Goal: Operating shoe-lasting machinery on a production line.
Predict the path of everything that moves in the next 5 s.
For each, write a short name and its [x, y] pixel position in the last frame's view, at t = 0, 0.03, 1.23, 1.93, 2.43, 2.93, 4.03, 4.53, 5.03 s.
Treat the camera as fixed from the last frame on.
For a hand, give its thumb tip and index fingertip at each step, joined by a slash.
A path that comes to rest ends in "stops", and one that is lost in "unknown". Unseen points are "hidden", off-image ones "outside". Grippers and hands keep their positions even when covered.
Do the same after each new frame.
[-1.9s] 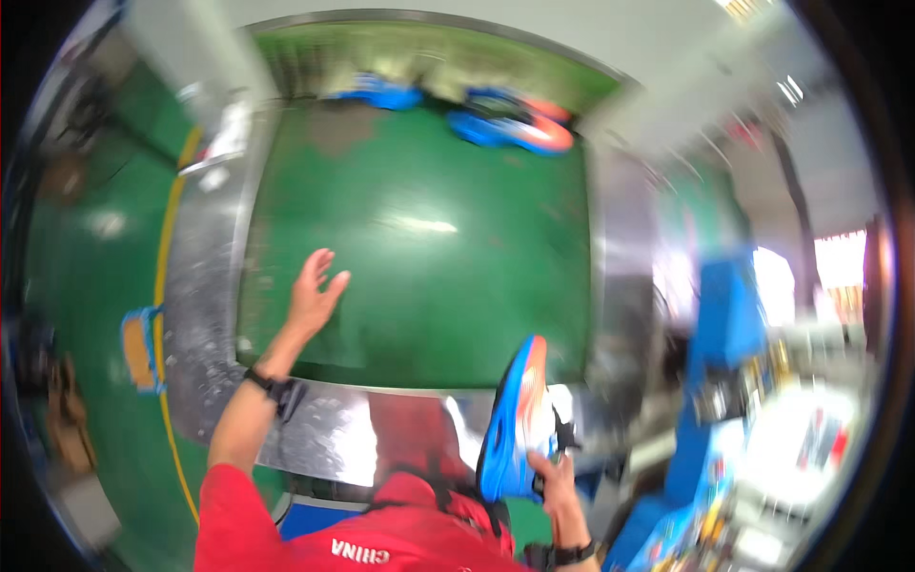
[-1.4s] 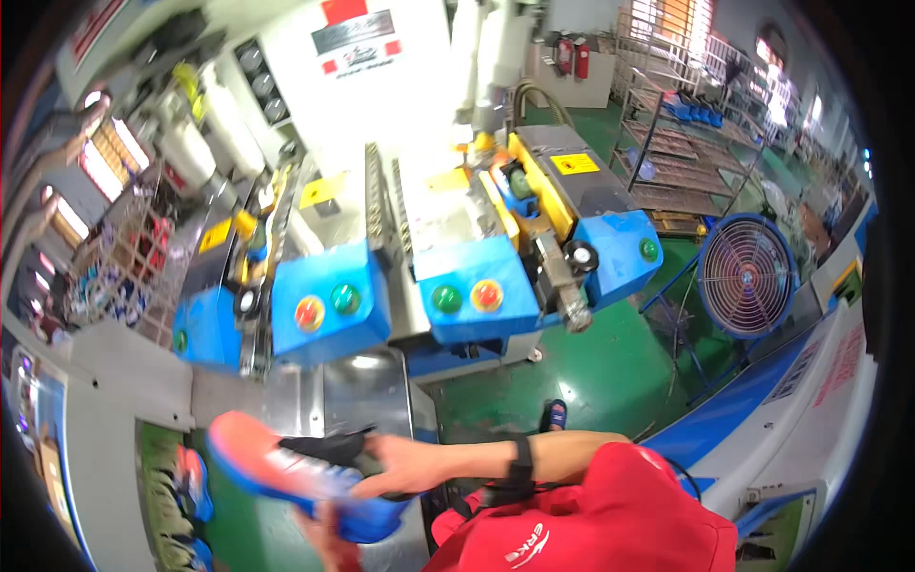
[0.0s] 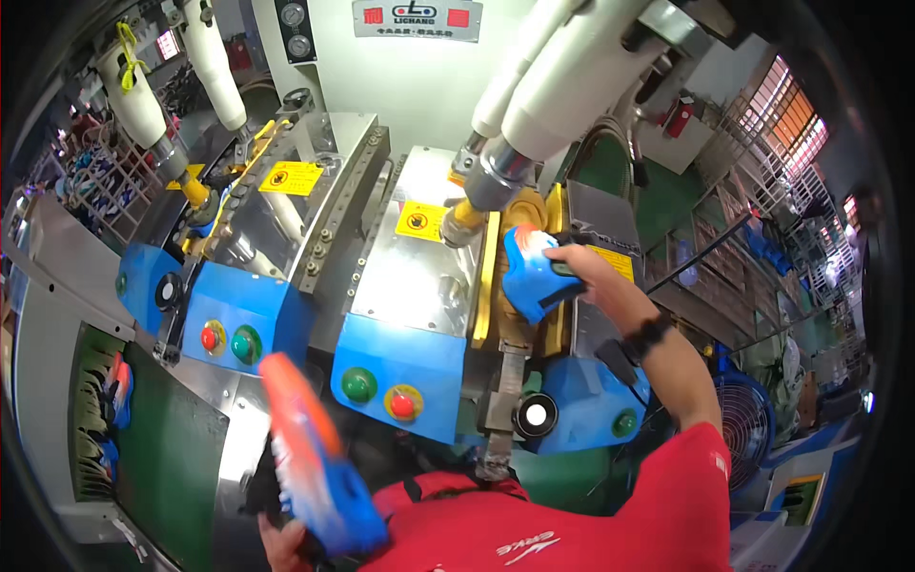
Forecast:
blue and orange running shoe: [315, 460] [300, 475] [287, 488] [243, 481] stops
blue and orange running shoe: [120, 392] [120, 392] [120, 392] [120, 392] [120, 392] [154, 465] [216, 365] [232, 307] [268, 226]
blue and orange running shoe: [204, 212] [204, 212] hidden hidden hidden hidden [225, 220] [176, 233] [158, 414]
left hand: [307, 503]/[290, 465] [302, 508]/[287, 472] [260, 497]/[271, 482] [248, 500]/[233, 486] [182, 513]/[168, 512] [166, 500]/[164, 503] [226, 247]/[210, 231] [168, 257]/[180, 245] [148, 438]/[162, 430]
right hand: [544, 255]/[537, 258] [535, 255]/[534, 254] [306, 393]/[316, 354] unknown

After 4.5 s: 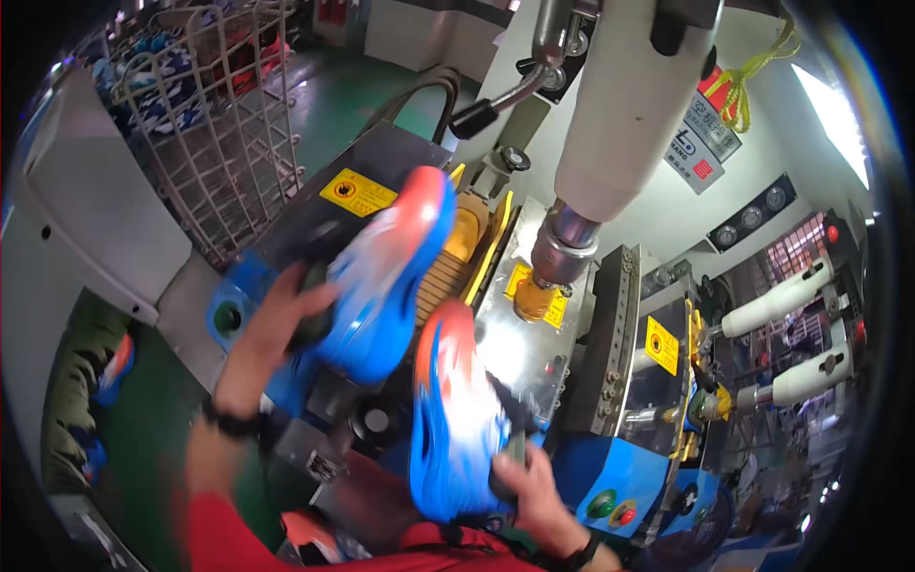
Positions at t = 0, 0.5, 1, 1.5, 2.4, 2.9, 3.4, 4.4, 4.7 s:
blue and orange running shoe: [322, 541] [322, 541] [322, 541] [322, 541] outside hidden hidden hidden hidden
blue and orange running shoe: [460, 415] [435, 272] [439, 293] stops
blue and orange running shoe: [383, 279] [224, 485] [270, 498] outside outside outside outside hidden hidden
left hand: [329, 297]/[333, 270] [196, 502]/[211, 485] [242, 541]/[251, 517] outside outside outside unknown
right hand: [494, 452]/[486, 440] [426, 271]/[457, 266] [447, 428]/[468, 378] [461, 552]/[465, 528] outside unknown

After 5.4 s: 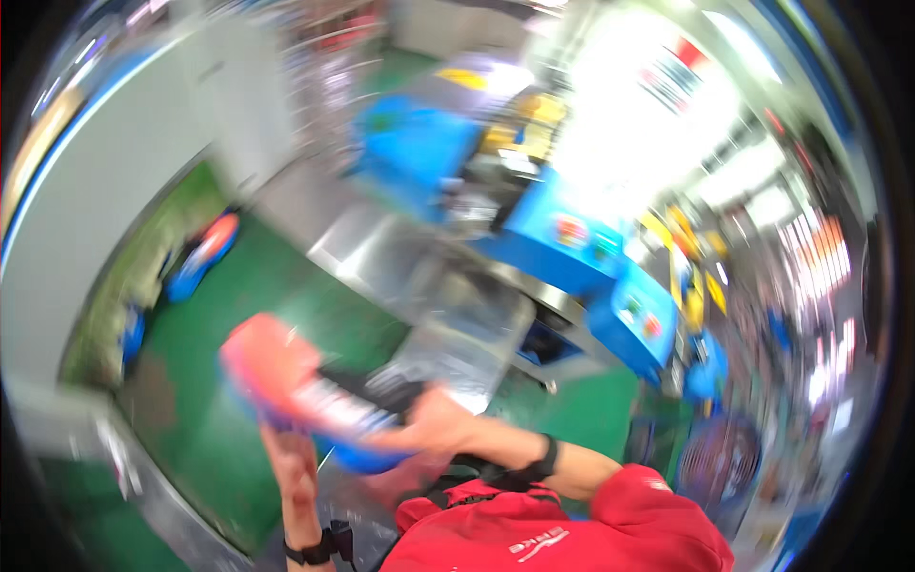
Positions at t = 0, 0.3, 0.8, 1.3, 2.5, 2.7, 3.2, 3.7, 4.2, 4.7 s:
blue and orange running shoe: [695, 271] [695, 271] [695, 271] [694, 273] [716, 291] [705, 312] [557, 410] [545, 374] [508, 411] [410, 404]
blue and orange running shoe: [322, 396] [518, 387] [721, 365] [711, 387] [721, 367] [713, 307] [671, 271] [704, 259] stops
left hand: [298, 449]/[269, 397] [496, 407]/[458, 363] [688, 292]/[664, 264] [687, 263]/[679, 256] [704, 282]/[689, 269] [697, 338]/[662, 308] [557, 436]/[531, 423] [517, 398]/[505, 376] [484, 432]/[469, 427] [412, 412]/[373, 402]
right hand: [382, 439]/[413, 420] [567, 426]/[549, 365] [730, 405]/[723, 387] [716, 410]/[713, 399] [726, 390]/[719, 380] [719, 310]/[708, 308] [666, 273]/[674, 272] [652, 284]/[662, 260] [588, 354]/[586, 334] [488, 387]/[481, 373]

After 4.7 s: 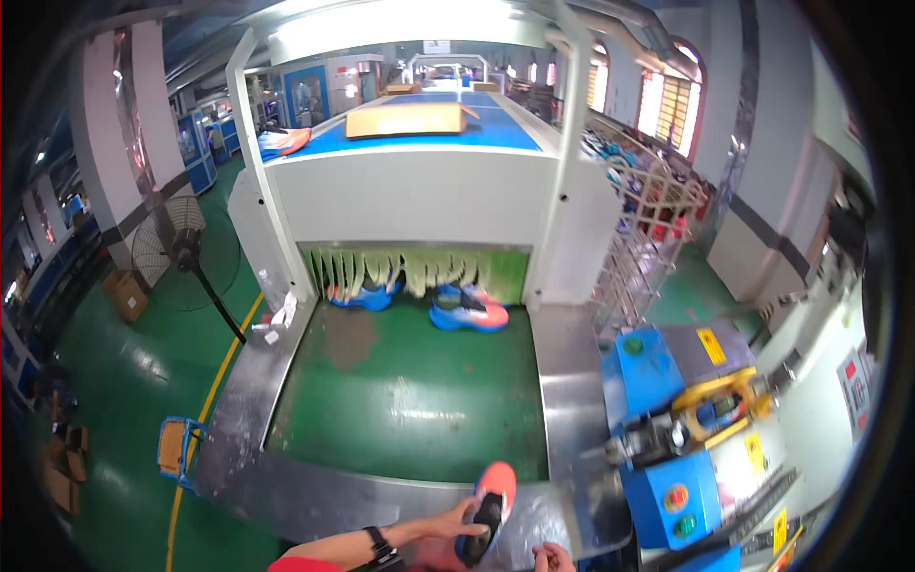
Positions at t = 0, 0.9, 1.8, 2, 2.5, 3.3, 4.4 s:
blue and orange running shoe: [719, 410] [719, 410] [719, 410] [719, 410] [719, 394] [532, 404] [409, 504]
blue and orange running shoe: [467, 309] [438, 372] [617, 548] [691, 511] [701, 479] [715, 411] [735, 398]
left hand: [480, 519]/[468, 491] [363, 403]/[354, 385] [612, 519]/[610, 504] [703, 419]/[689, 397] [721, 380]/[714, 380] [510, 391]/[514, 396] [415, 529]/[393, 496]
right hand: [542, 548]/[549, 539] [442, 377]/[465, 363] outside/[613, 562] [661, 565]/[669, 547] [690, 513]/[694, 514] [718, 402]/[722, 413] [516, 566]/[550, 546]

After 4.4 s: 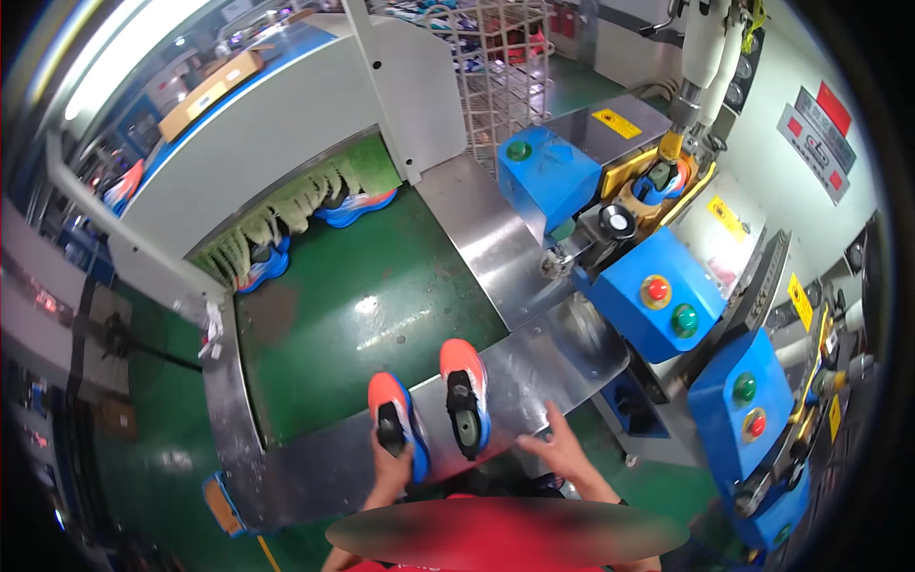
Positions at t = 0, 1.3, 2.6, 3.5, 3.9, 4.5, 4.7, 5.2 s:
blue and orange running shoe: [465, 398] outside hidden hidden hidden hidden hidden hidden
blue and orange running shoe: [396, 426] outside hidden hidden hidden hidden hidden hidden
blue and orange running shoe: [811, 386] [811, 386] [811, 386] [811, 386] [811, 386] [787, 380] [805, 390] [650, 457]
blue and orange running shoe: [265, 266] [265, 266] [265, 266] [392, 348] [688, 493] [772, 535] [752, 548] [798, 383]
left hand: [413, 447]/[378, 426] outside [307, 383]/[291, 371] [370, 370]/[389, 332] [639, 483]/[645, 435] [784, 387]/[785, 358] [802, 395]/[798, 378] [619, 485]/[597, 449]
right hand: [519, 440]/[547, 403] outside [295, 279]/[290, 245] [419, 420]/[451, 369] [668, 524]/[675, 496] outside/[746, 563] outside/[740, 563] [796, 377]/[797, 383]

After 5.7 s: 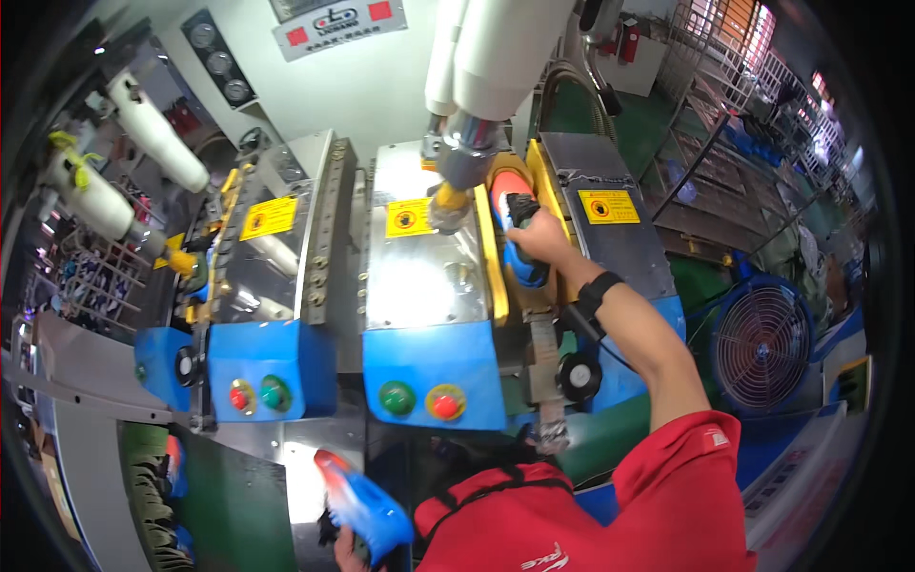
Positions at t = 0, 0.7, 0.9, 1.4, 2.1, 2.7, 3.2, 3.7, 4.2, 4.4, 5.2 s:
blue and orange running shoe: [363, 508] [351, 522] [320, 521] [307, 508] stops
blue and orange running shoe: [203, 289] [203, 289] [203, 289] [203, 289] [203, 289] [203, 289] [203, 289] [208, 280] [194, 473] [210, 479] [235, 529]
blue and orange running shoe: [518, 226] [498, 237] [498, 237] [498, 237] [498, 237] [498, 237] [498, 237] [498, 237] hidden hidden hidden
blue and orange running shoe: [174, 465] [174, 465] [174, 465] [174, 465] [202, 502] [203, 566] [250, 442] [252, 378] [227, 276] [246, 273] [207, 300]
left hand: [355, 538]/[345, 519] [358, 533]/[351, 523] [344, 526]/[319, 527] [288, 552]/[273, 551] outside outside/[213, 557] [210, 365]/[203, 351] [207, 288]/[213, 279] [197, 506]/[204, 496] [212, 508]/[222, 500] [251, 556]/[254, 537]
right hand: [513, 233]/[539, 214] [340, 456]/[323, 435] outside unknown

